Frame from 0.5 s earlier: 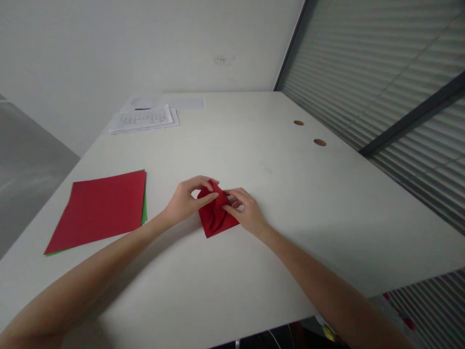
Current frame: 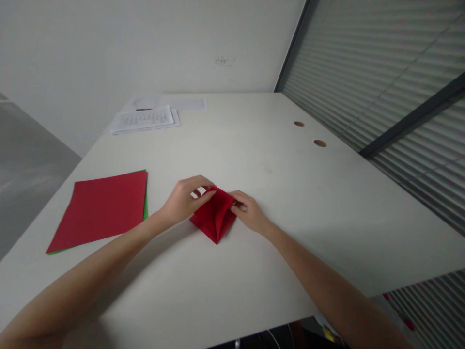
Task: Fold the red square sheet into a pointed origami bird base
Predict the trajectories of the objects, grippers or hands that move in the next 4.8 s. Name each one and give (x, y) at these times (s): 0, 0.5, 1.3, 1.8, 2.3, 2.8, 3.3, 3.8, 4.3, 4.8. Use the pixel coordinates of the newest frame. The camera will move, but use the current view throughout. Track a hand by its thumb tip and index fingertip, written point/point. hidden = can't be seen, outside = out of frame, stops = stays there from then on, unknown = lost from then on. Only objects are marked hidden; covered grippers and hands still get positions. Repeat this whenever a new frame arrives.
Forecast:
folded red origami paper: (216, 213) (213, 214) (215, 210) (218, 212) (223, 211) (225, 212) (226, 208) (225, 208) (224, 210) (224, 214)
left hand: (215, 191)/(216, 192) (208, 202)/(205, 188) (207, 199)/(204, 194) (221, 202)/(213, 194) (220, 202)/(222, 188) (220, 201)/(228, 191) (222, 205)/(222, 185) (223, 203)/(223, 184) (224, 204)/(222, 186) (220, 209)/(224, 195)
right hand: (230, 207)/(220, 200) (230, 205)/(220, 198) (228, 206)/(224, 199) (221, 208)/(222, 202) (227, 202)/(233, 190) (230, 202)/(231, 188) (231, 202)/(227, 201) (224, 209)/(218, 199) (227, 205)/(227, 208) (231, 206)/(226, 192)

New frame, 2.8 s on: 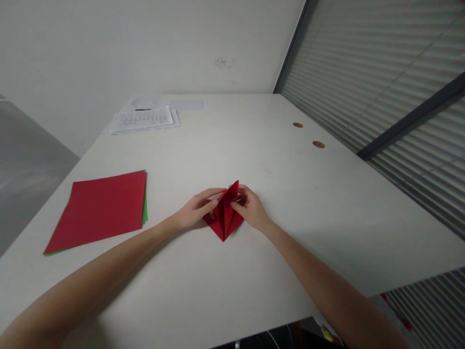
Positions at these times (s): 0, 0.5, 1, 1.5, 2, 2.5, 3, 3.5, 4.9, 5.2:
folded red origami paper: (225, 212) (226, 208) (225, 209) (224, 210) (223, 214) (224, 217) (223, 222) (224, 220) (225, 216) (225, 215)
left hand: (220, 201)/(227, 192) (222, 205)/(222, 186) (222, 204)/(222, 185) (224, 204)/(221, 187) (219, 210)/(223, 195) (210, 211)/(222, 197) (210, 211)/(225, 203) (217, 210)/(223, 201) (217, 206)/(219, 203) (215, 210)/(220, 204)
right hand: (230, 203)/(231, 189) (231, 203)/(226, 202) (223, 210)/(218, 200) (227, 206)/(226, 208) (231, 207)/(226, 193) (232, 205)/(222, 201) (233, 207)/(220, 204) (232, 209)/(221, 203) (232, 208)/(230, 208) (235, 208)/(230, 209)

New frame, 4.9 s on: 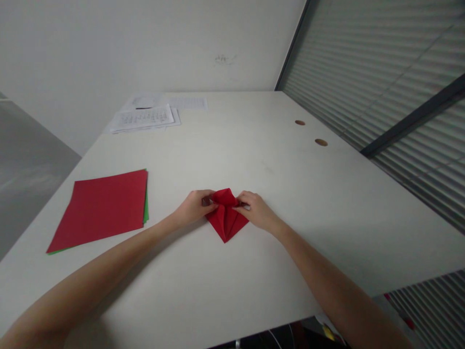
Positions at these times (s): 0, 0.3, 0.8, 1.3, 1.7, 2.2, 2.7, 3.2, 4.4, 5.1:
folded red origami paper: (226, 215) (226, 214) (227, 214) (221, 206) (220, 207) (218, 218) (221, 222) (222, 223) (222, 225) (232, 225)
left hand: (218, 205)/(220, 202) (216, 209)/(221, 203) (218, 204)/(222, 204) (220, 184)/(217, 191) (221, 190)/(222, 196) (223, 200)/(224, 204) (222, 201)/(224, 204) (221, 202)/(221, 206) (233, 195)/(232, 208) (245, 208)/(246, 204)
right hand: (233, 207)/(231, 207) (236, 207)/(232, 208) (235, 204)/(231, 200) (227, 204)/(230, 205) (229, 200)/(233, 205) (243, 198)/(236, 201) (241, 206)/(242, 207) (243, 205)/(242, 209) (248, 198)/(244, 202) (255, 192)/(258, 185)

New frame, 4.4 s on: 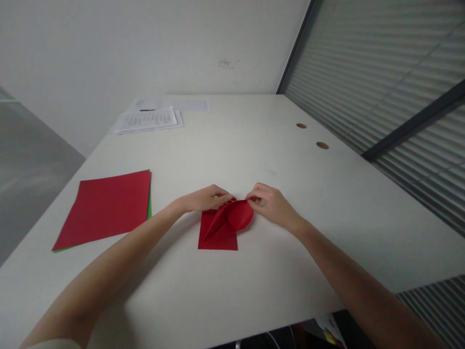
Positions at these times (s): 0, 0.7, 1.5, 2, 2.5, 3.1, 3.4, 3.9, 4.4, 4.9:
folded red origami paper: (225, 225) (234, 225) (238, 227) (238, 218) (245, 233) (251, 233) (254, 233) (254, 238) (249, 229) (247, 230)
left hand: (235, 196)/(234, 209) (247, 209)/(248, 205) (250, 201)/(251, 204) (241, 190)/(241, 194) (242, 197)/(240, 194) (238, 198)/(235, 197) (238, 204)/(233, 202) (231, 208)/(230, 206) (229, 200)/(232, 200) (239, 194)/(242, 189)
right hand: (250, 199)/(246, 203) (257, 193)/(260, 186) (251, 194)/(252, 194) (251, 194)/(243, 195) (247, 200)/(245, 201) (243, 199)/(242, 204) (246, 202)/(243, 203) (245, 207)/(243, 212) (252, 192)/(246, 195) (242, 207)/(239, 202)

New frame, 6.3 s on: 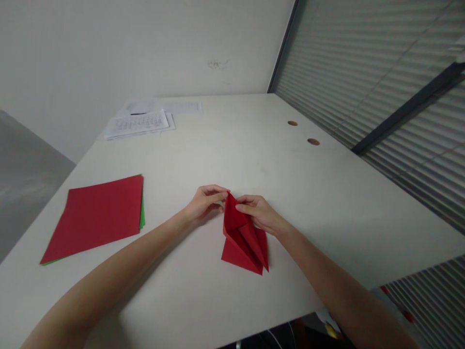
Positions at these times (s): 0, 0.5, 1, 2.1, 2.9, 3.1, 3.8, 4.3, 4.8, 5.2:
folded red origami paper: (243, 236) (246, 237) (247, 238) (250, 240) (242, 224) (241, 212) (232, 208) stops
left hand: (229, 194)/(228, 194) (234, 197)/(232, 197) (235, 199)/(233, 199) (236, 201)/(233, 201) (232, 191)/(231, 192) (230, 193)/(230, 201) (225, 189)/(226, 196) (224, 189)/(222, 185) (226, 196)/(220, 196) (230, 248)/(234, 229)
right hand: (236, 207)/(233, 204) (240, 194)/(236, 200) (235, 201)/(236, 201) (241, 198)/(241, 200) (241, 198)/(241, 199) (247, 191)/(248, 191) (250, 187)/(240, 190) (235, 202)/(238, 200) (237, 204)/(239, 204) (237, 205)/(238, 202)

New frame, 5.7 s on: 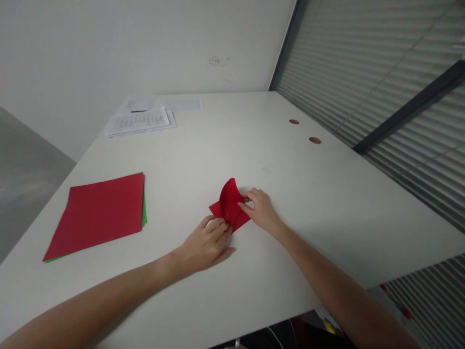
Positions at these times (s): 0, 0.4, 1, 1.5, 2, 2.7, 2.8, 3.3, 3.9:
folded red origami paper: (231, 207) (231, 206) (232, 207) (232, 206) (231, 204) (232, 201) (233, 198) (229, 196) (234, 199)
left hand: (234, 249)/(234, 232) (234, 249)/(236, 232) (224, 236)/(235, 229) (225, 242)/(235, 232) (241, 253)/(241, 227) (250, 246)/(243, 221) (249, 241)/(243, 215) (241, 231)/(233, 220) (241, 233)/(235, 221)
right hand: (240, 203)/(240, 201) (240, 202)/(241, 201) (240, 202)/(241, 202) (239, 203)/(240, 201) (240, 202)/(240, 201) (239, 202)/(242, 201) (238, 202)/(242, 201) (249, 198)/(244, 185) (249, 200)/(251, 200)

